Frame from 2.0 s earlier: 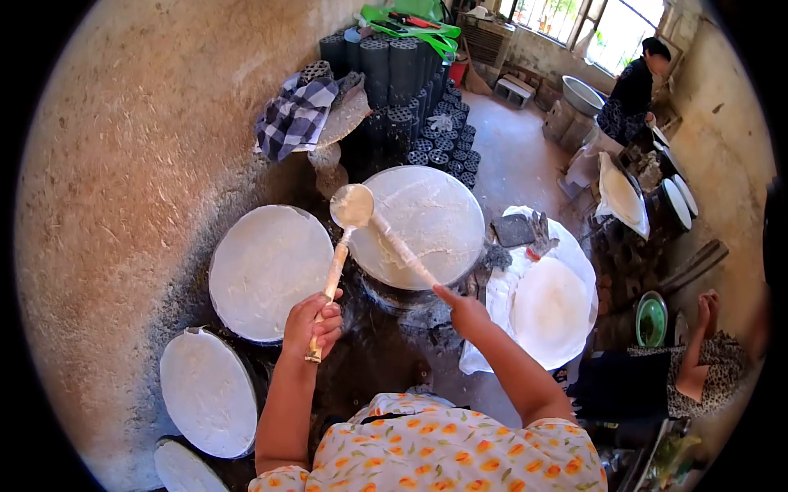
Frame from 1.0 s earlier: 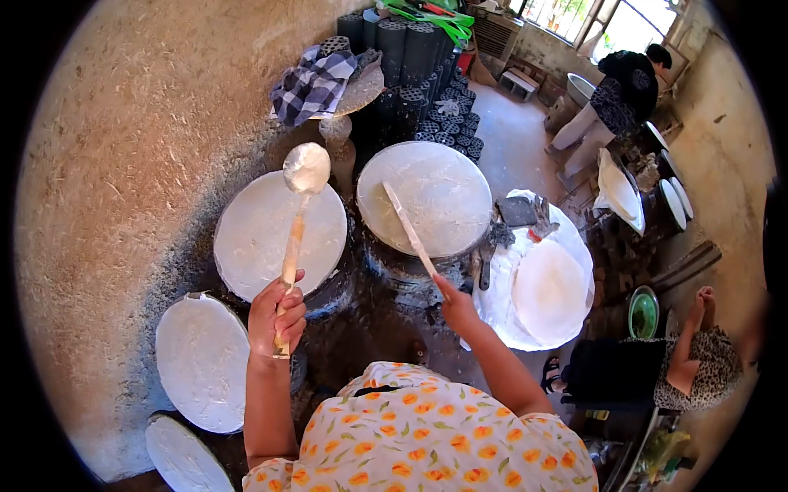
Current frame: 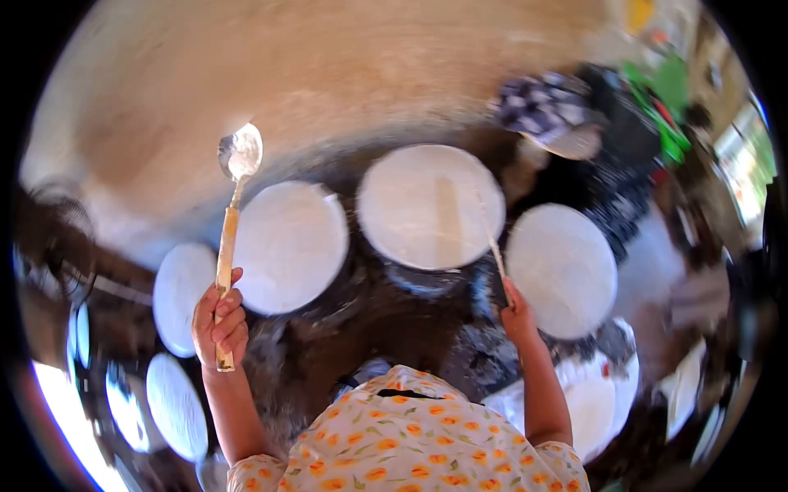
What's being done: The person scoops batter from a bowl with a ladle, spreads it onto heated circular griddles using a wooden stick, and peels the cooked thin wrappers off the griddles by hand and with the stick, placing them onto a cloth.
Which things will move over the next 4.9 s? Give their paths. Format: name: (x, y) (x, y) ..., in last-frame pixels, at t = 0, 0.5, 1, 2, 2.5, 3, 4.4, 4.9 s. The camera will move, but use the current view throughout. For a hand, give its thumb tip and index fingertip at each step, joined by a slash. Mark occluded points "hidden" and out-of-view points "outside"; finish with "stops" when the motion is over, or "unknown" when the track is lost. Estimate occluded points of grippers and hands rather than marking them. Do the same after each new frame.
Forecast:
metal ladle with wooden handle: (229, 236) (164, 491) outside (257, 491) stops
flat wooden spreading stick: (494, 246) (307, 263) (207, 336) (336, 296) (372, 323) (395, 317) (583, 377) outside
thin round cooked wrapper: (287, 247) (287, 247) (287, 247) (287, 247) (282, 247) (281, 240) (486, 388) (590, 417)
left hand: (209, 287)/(237, 271) outside outside (245, 439)/(246, 441) (283, 324)/(279, 317) (290, 276)/(289, 273) (510, 436)/(511, 434) (594, 408)/(594, 408)
right hand: (509, 310)/(507, 281) (371, 304)/(347, 283) (257, 352)/(235, 341) (369, 348)/(360, 311) (434, 375)/(418, 347) (452, 380)/(439, 354) (538, 441)/(555, 425) outside

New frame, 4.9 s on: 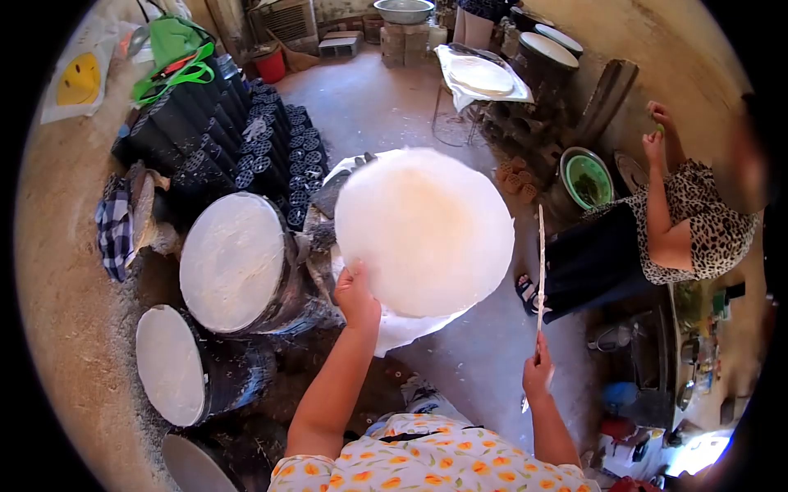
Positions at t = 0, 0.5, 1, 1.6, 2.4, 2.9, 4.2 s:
flat wooden spreading stick: (540, 277) (358, 261) (249, 241) outside outside outside outside
thin round cooked wrapper: (424, 231) (412, 260) stops
left hand: (362, 264)/(365, 261) (353, 340)/(354, 339) outside outside outside outside outside
right hand: (532, 359)/(540, 334) (437, 317)/(414, 300) (311, 260)/(294, 249) outside outside outside outside

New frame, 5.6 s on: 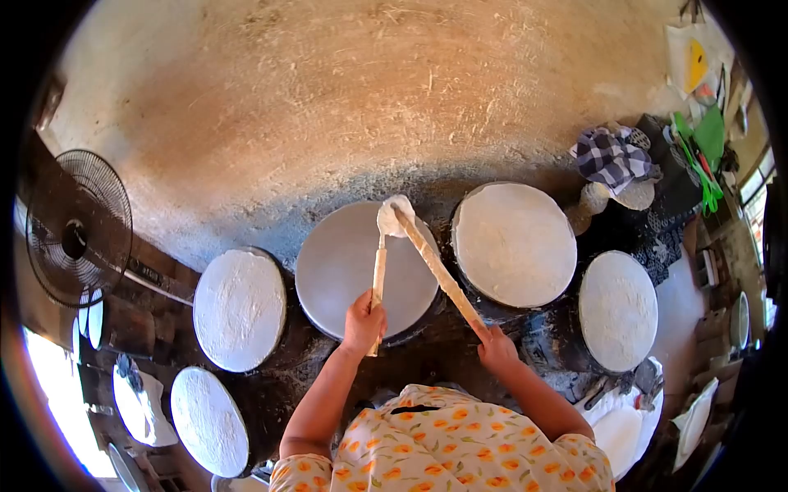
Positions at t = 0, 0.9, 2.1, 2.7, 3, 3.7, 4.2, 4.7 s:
metal ladle with wooden handle: (380, 268) (290, 229) (262, 272) (260, 280) (255, 288) (260, 304) (272, 313) (284, 325)
flat wooden spreading stick: (440, 271) (406, 260) (407, 241) (391, 257) (350, 296) (370, 273) (362, 275) (375, 298)
left hand: (381, 307)/(387, 302) (288, 276)/(295, 262) (264, 313)/(268, 313) (264, 320)/(269, 322) (261, 327)/(265, 328) (271, 343)/(275, 346) (284, 352)/(288, 354) (288, 368)/(296, 357)
right hand: (479, 346)/(473, 317) (433, 327)/(426, 301) (429, 303)/(424, 278) (417, 302)/(407, 281) (413, 324)/(391, 307) (442, 301)/(420, 289) (432, 292)/(413, 279) (447, 314)/(429, 304)

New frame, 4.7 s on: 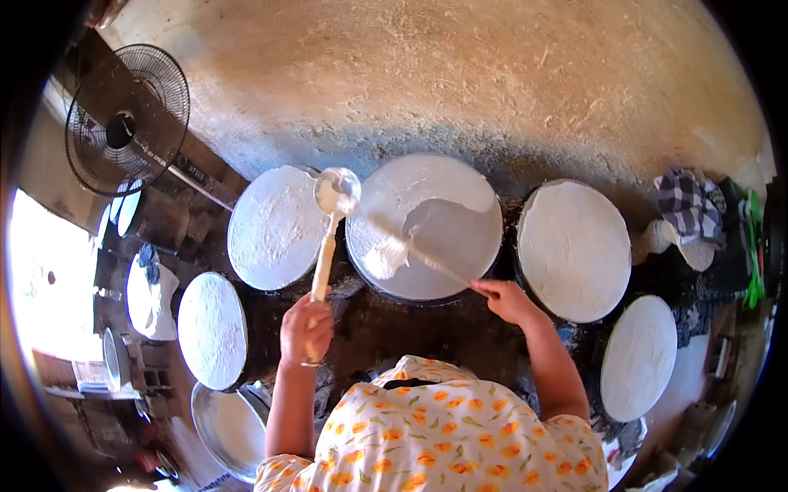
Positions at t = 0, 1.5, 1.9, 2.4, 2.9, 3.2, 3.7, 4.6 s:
metal ladle with wooden handle: (325, 258) (292, 279) (309, 267) (318, 260) (323, 262) (335, 259) (330, 267) (304, 279)
flat wooden spreading stick: (425, 256) (468, 293) (477, 282) (488, 238) (487, 244) (490, 248) (466, 259) (429, 269)
left hand: (314, 304)/(327, 295) (280, 322)/(290, 317) (294, 314)/(306, 304) (306, 310)/(313, 309) (309, 311)/(317, 309) (317, 308)/(331, 296) (313, 312)/(322, 312) (294, 327)/(305, 316)
right hand: (489, 296)/(476, 280) (459, 371)/(462, 349) (489, 359)/(484, 337) (503, 306)/(499, 287) (496, 312)/(497, 283) (501, 323)/(501, 296) (483, 321)/(479, 292) (476, 336)/(460, 313)

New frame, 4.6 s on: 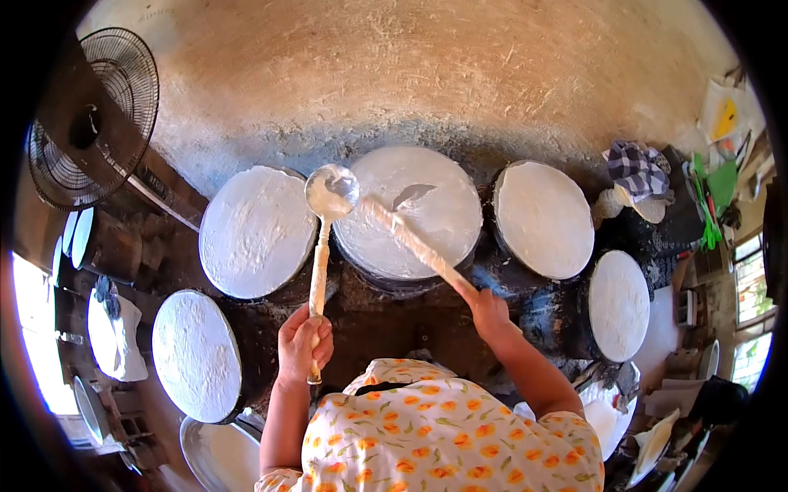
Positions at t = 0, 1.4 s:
metal ladle with wooden handle: (320, 264) (340, 279)
flat wooden spreading stick: (421, 250) (393, 239)
left hand: (315, 318)/(325, 305) (329, 299)/(342, 301)
right hand: (476, 305)/(458, 286) (455, 312)/(443, 284)

